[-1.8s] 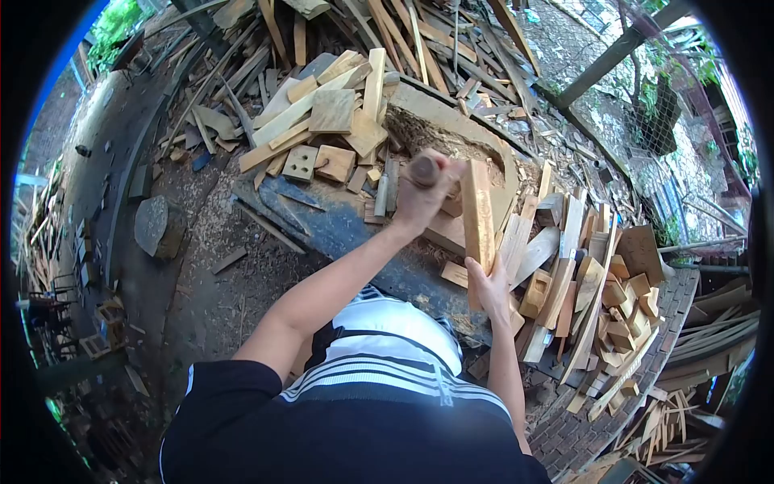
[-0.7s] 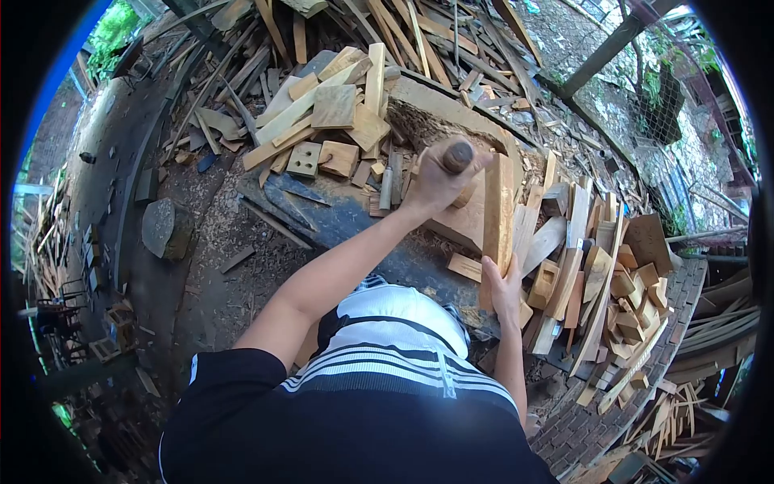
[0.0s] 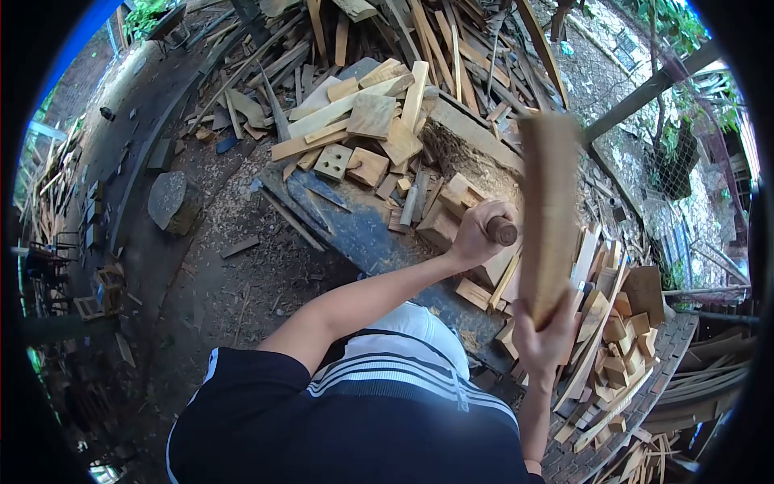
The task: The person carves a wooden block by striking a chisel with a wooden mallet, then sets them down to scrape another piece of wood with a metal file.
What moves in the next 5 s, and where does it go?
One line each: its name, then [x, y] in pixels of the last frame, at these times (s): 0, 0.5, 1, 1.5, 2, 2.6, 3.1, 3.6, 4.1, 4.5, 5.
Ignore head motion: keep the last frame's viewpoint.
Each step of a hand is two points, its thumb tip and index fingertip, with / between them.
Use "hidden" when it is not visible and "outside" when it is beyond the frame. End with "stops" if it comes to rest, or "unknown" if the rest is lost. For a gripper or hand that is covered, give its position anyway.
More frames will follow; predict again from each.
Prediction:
chisel with dark wooden handle: [497, 229] [489, 226] [422, 171] [475, 175] [520, 224] [504, 227] [459, 175] [482, 169] [520, 200] [509, 224] [493, 220]
long wooden mallet bar: [547, 230] [552, 234] [495, 245] [514, 253] [582, 257] [544, 235] [506, 237] [499, 242] [499, 250] [631, 229] [516, 224]
left hand: [523, 230]/[504, 227] [511, 225]/[499, 223] [426, 146]/[425, 159] [507, 175]/[493, 183] [538, 228]/[532, 222] [539, 238]/[529, 234] [480, 158]/[470, 169] [512, 175]/[497, 182] [543, 203]/[528, 201] [529, 220]/[517, 218] [523, 228]/[516, 221]
right hand: [518, 302]/[550, 276] [521, 281]/[541, 264] [481, 271]/[501, 272] [498, 280]/[511, 278] [549, 294]/[558, 286] [520, 299]/[552, 278] [494, 265]/[505, 263] [487, 270]/[497, 271] [486, 270]/[499, 267] [575, 283]/[593, 246] [510, 290]/[535, 262]

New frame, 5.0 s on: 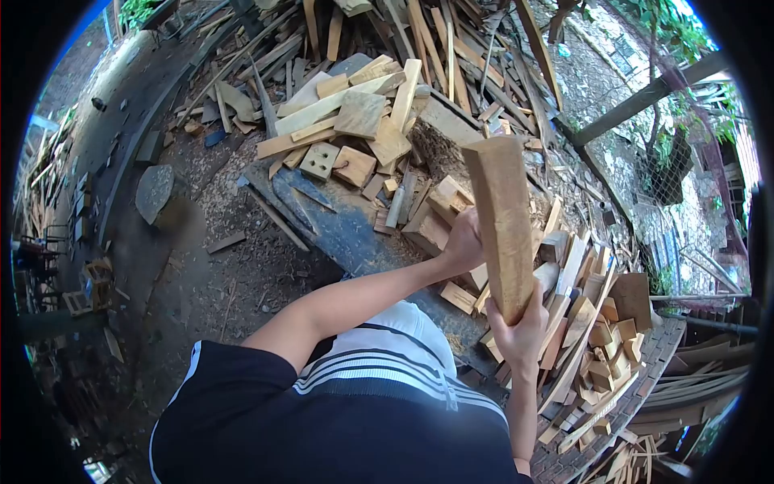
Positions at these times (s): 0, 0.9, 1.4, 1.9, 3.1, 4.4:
chisel with dark wooden handle: [479, 230] [484, 187] [512, 226] [508, 229] [503, 198] [556, 193]
long wooden mallet bar: [503, 236] [505, 251] [638, 266] [544, 225] [534, 256] [576, 277]
left hand: [510, 240]/[503, 232] [512, 191]/[497, 196] [525, 232]/[521, 223] [526, 235]/[522, 226] [528, 199]/[510, 207] [579, 178]/[567, 199]
right hand: [494, 303]/[521, 276] [487, 282]/[498, 276] [568, 300]/[596, 274] [518, 286]/[547, 261] [508, 291]/[520, 283] [551, 322]/[531, 270]

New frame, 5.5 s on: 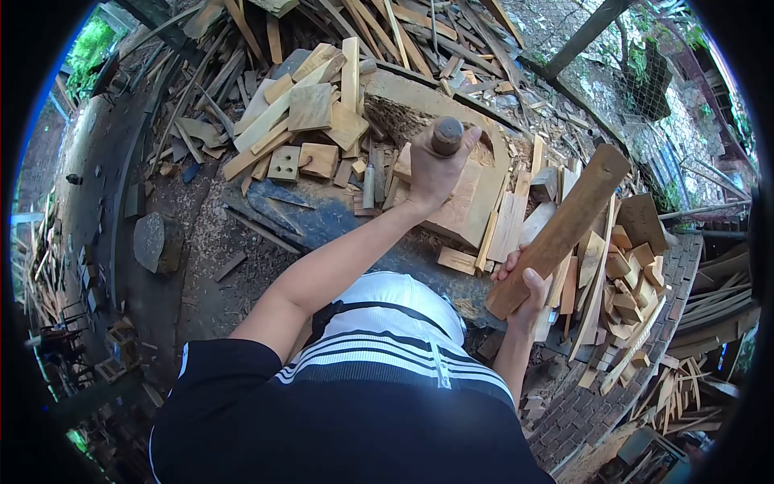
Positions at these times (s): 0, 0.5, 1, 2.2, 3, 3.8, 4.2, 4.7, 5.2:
chisel with dark wooden handle: [445, 140] [484, 179] [466, 190] [429, 119] [482, 170] [422, 120] [444, 118] [467, 151] [474, 177]
long wooden mallet bar: [561, 232] [555, 229] [510, 197] [541, 204] [609, 191] [534, 193] [526, 196] [607, 176] [604, 174]
left hand: [478, 133]/[463, 146] [507, 177]/[492, 175] [499, 187]/[490, 181] [461, 113]/[446, 132] [502, 173]/[493, 168] [453, 109]/[445, 131] [472, 115]/[458, 131] [492, 147]/[473, 154] [492, 179]/[483, 171]
right hand: [528, 270]/[522, 246] [523, 271]/[522, 247] [506, 277]/[531, 256] [508, 257]/[537, 237] [538, 246]/[582, 223] [503, 249]/[531, 234] [498, 248]/[526, 231] [555, 237]/[591, 208] [522, 251]/[558, 219]

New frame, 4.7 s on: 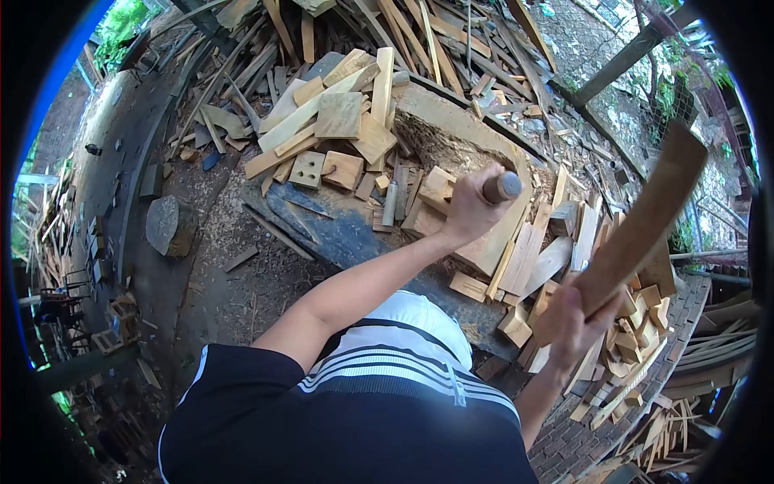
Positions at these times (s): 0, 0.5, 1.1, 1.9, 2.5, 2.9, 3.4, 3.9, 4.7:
chisel with dark wooden handle: [496, 190] [499, 216] [435, 149] [475, 194] [458, 170] [500, 151] [544, 174] [530, 220] [523, 209]
long wooden mallet bar: [629, 235] [627, 235] [553, 247] [524, 183] [555, 230] [553, 258] [557, 255] [554, 268] [586, 266]
left hand: [522, 189]/[501, 193] [516, 219]/[508, 211] [461, 129]/[452, 139] [517, 194]/[497, 202] [488, 149]/[477, 160] [526, 114]/[505, 112] [575, 195]/[556, 169] [575, 259]/[555, 229] [558, 219]/[550, 204]
right hand: [569, 290]/[608, 263] [536, 300]/[575, 273] [522, 289]/[546, 278] [514, 279]/[550, 247] [523, 282]/[545, 261] [526, 294]/[541, 279] [532, 285]/[544, 275] [534, 287]/[550, 279] [560, 286]/[577, 280]

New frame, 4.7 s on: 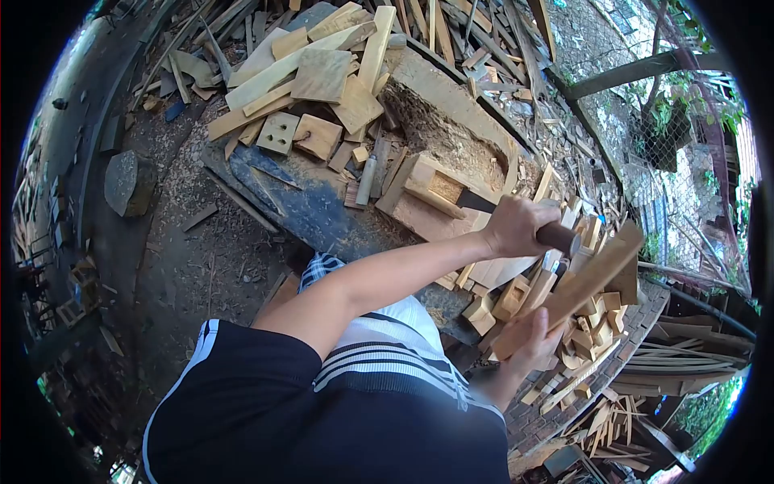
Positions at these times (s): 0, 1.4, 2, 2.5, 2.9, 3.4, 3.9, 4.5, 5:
chisel with dark wooden handle: [520, 223] [526, 224] [481, 147] [493, 145] [492, 141] [509, 153] [483, 179] [483, 144] [514, 163]
long wooden mallet bar: [571, 292] [604, 282] [567, 290] [559, 285] [551, 279] [622, 216] [559, 205] [549, 253] [545, 251]
wooden block with carved rectangular recess: [438, 186] [438, 186] [438, 186] [438, 186] [438, 186] [438, 186] [438, 186] [438, 194] [445, 200]
left hand: [554, 241]/[549, 224] [556, 242]/[551, 229] [516, 125]/[503, 134] [521, 129]/[503, 123] [523, 134]/[499, 113] [532, 156]/[516, 129] [510, 176]/[507, 128] [506, 135]/[477, 100] [534, 157]/[517, 132]
right hand: [544, 309]/[557, 299] [570, 312]/[586, 299] [540, 312]/[546, 302] [532, 309]/[538, 298] [524, 303]/[531, 294] [577, 275]/[603, 245] [541, 260]/[568, 232] [529, 294]/[540, 275] [527, 289]/[538, 272]

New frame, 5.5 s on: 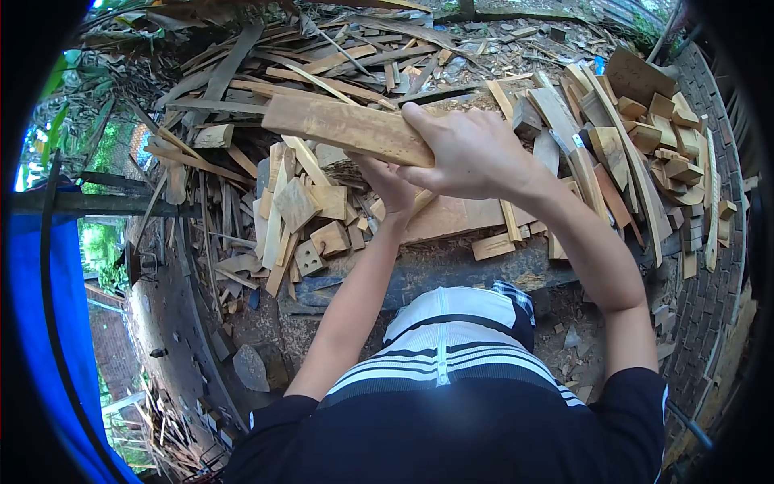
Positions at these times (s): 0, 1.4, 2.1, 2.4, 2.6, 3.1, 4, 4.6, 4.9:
chisel with dark wooden handle: [387, 168] [364, 155] [328, 179] [335, 177] [342, 184] [337, 190] [329, 189] [363, 178] [367, 163]
long wooden mallet bar: [373, 136] [443, 153] [453, 176] [464, 191] [458, 190] [457, 197] [462, 183] [468, 189] [464, 190]
wooden block with carved rectangular recess: [415, 202] [415, 202] [397, 204] stops
left hand: [390, 137]/[359, 130] [383, 144]/[372, 146] [301, 163]/[297, 163] [328, 166]/[321, 159] [353, 172]/[338, 168] [344, 176]/[332, 177] [337, 159]/[338, 174] [384, 173]/[362, 164] [399, 148]/[381, 155]
right hand: [409, 166]/[422, 118] [459, 198]/[476, 174] [464, 220]/[484, 198] [475, 235]/[494, 217] [472, 233]/[491, 213] [470, 241]/[490, 219] [470, 233]/[489, 205] [476, 237]/[497, 211] [474, 239]/[495, 213]

